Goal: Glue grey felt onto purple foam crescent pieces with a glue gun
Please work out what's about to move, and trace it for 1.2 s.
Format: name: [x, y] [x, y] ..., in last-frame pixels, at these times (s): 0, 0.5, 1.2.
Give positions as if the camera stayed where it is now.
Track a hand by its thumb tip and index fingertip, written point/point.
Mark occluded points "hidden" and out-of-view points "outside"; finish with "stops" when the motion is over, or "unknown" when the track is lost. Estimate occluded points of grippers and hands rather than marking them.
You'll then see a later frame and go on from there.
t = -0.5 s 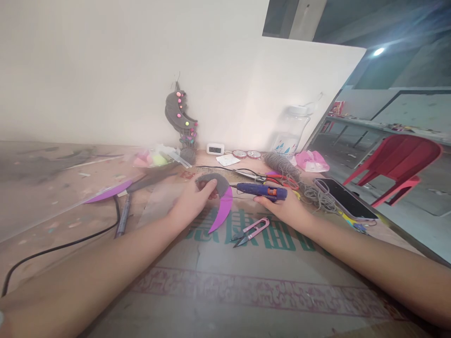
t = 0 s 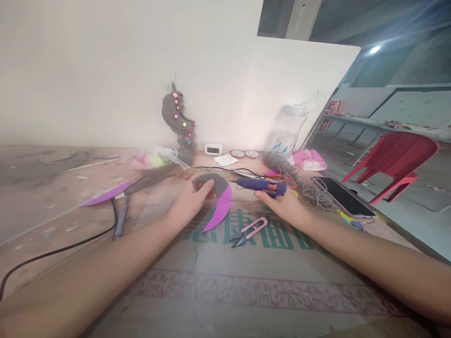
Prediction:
blue glue gun: [263, 186] [267, 161] [241, 152]
right hand: [255, 193]/[256, 188] [262, 167]/[261, 166] [240, 156]/[242, 158]

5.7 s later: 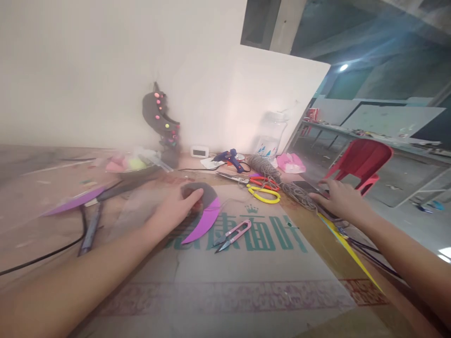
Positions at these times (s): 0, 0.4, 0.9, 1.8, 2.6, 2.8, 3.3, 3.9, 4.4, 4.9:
left hand: [203, 190]/[200, 201] [203, 188]/[200, 199] [201, 188]/[199, 201] [208, 195]/[204, 206] [204, 188]/[202, 201] [203, 186]/[202, 197] [208, 193]/[204, 202] [208, 193]/[203, 204] [211, 196]/[207, 206] [205, 191]/[200, 203]
right hand: [309, 192]/[318, 185] [227, 204]/[221, 191] [225, 204]/[226, 207] [228, 195]/[228, 198] [237, 182]/[235, 184] [224, 199]/[224, 207] [216, 207]/[214, 209] [220, 203]/[220, 208] [220, 199]/[226, 209] [219, 198]/[221, 209]

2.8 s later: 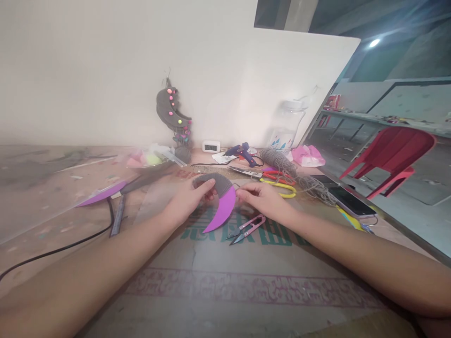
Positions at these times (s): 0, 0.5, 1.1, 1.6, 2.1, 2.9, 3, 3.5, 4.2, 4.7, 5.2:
purple foam crescent partly covered in grey: [226, 192] [228, 194] [228, 195] [230, 198] [226, 193] [225, 192] [226, 193] [229, 195] [229, 200] [230, 201] [226, 192]
left hand: [216, 180]/[216, 191] [222, 187]/[218, 196] [221, 187]/[216, 197] [224, 190]/[221, 200] [218, 185]/[213, 197] [217, 183]/[212, 198] [218, 184]/[213, 199] [222, 187]/[216, 200] [225, 192]/[218, 203] [225, 192]/[218, 204] [217, 184]/[212, 198]
right hand: [237, 193]/[237, 201] [230, 200]/[228, 203] [233, 197]/[234, 202] [233, 193]/[239, 203] [233, 192]/[235, 203] [245, 178]/[245, 194] [238, 186]/[239, 195] [245, 179]/[246, 186] [230, 200]/[235, 203] [236, 189]/[240, 203] [237, 193]/[237, 205]

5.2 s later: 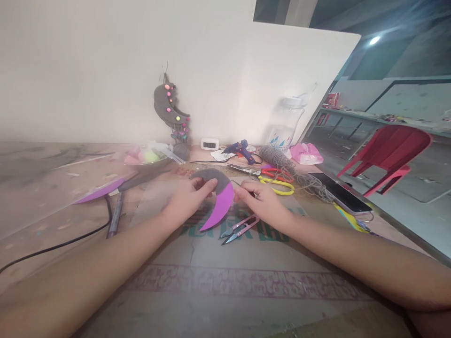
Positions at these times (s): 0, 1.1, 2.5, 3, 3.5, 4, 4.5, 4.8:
purple foam crescent partly covered in grey: [225, 190] [227, 192] [225, 189] [233, 179] [228, 179] [220, 176] [223, 181] [220, 179]
blue glue gun: [239, 148] [239, 148] [239, 148] [239, 148] [239, 148] [239, 148] [249, 140] [261, 131]
left hand: [216, 181]/[210, 195] [220, 183]/[214, 197] [217, 180]/[211, 194] [221, 184]/[214, 195] [218, 180]/[214, 195] [212, 176]/[211, 181] stops
right hand: [235, 190]/[236, 202] [237, 180]/[238, 200] [240, 180]/[239, 186] [239, 184]/[242, 188] [236, 195]/[236, 193] [253, 156]/[254, 146] unknown

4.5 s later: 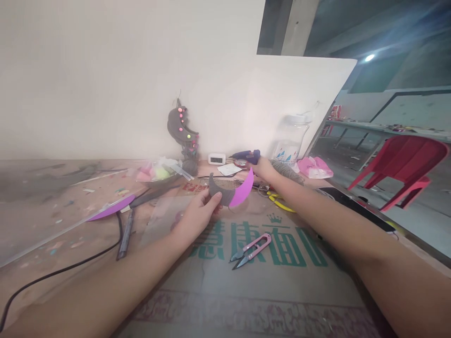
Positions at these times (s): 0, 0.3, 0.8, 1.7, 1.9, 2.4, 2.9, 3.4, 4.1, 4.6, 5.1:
blue glue gun: [259, 160] [271, 154] [267, 207] [261, 212] [260, 212] [261, 210] [261, 211] [263, 209] stops

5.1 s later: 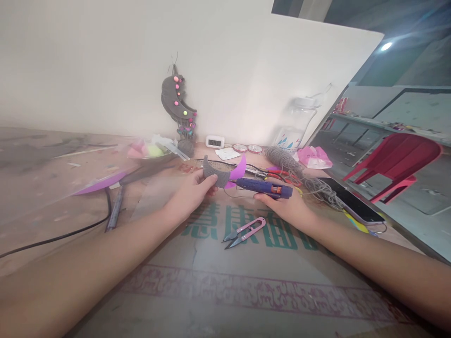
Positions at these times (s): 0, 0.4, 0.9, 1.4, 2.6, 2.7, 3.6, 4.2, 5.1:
purple foam crescent partly covered in grey: [227, 179] [227, 181] [228, 182] [229, 180] [231, 182] [230, 181] [232, 182] [222, 167] [216, 167]
blue glue gun: [266, 188] [267, 186] [268, 183] [272, 180] [271, 179] [277, 172] [256, 155] [246, 148] [246, 148]
left hand: [217, 176]/[216, 182] [218, 177]/[217, 183] [219, 178]/[218, 183] [219, 178]/[217, 184] [220, 178]/[218, 185] [220, 178]/[219, 184] [222, 177]/[220, 184] [217, 172]/[216, 179] [208, 167]/[211, 169]
right hand: [254, 196]/[260, 183] [256, 193]/[261, 186] [257, 192]/[262, 183] [261, 186]/[265, 180] [261, 185]/[264, 180] [265, 178]/[267, 180] unknown

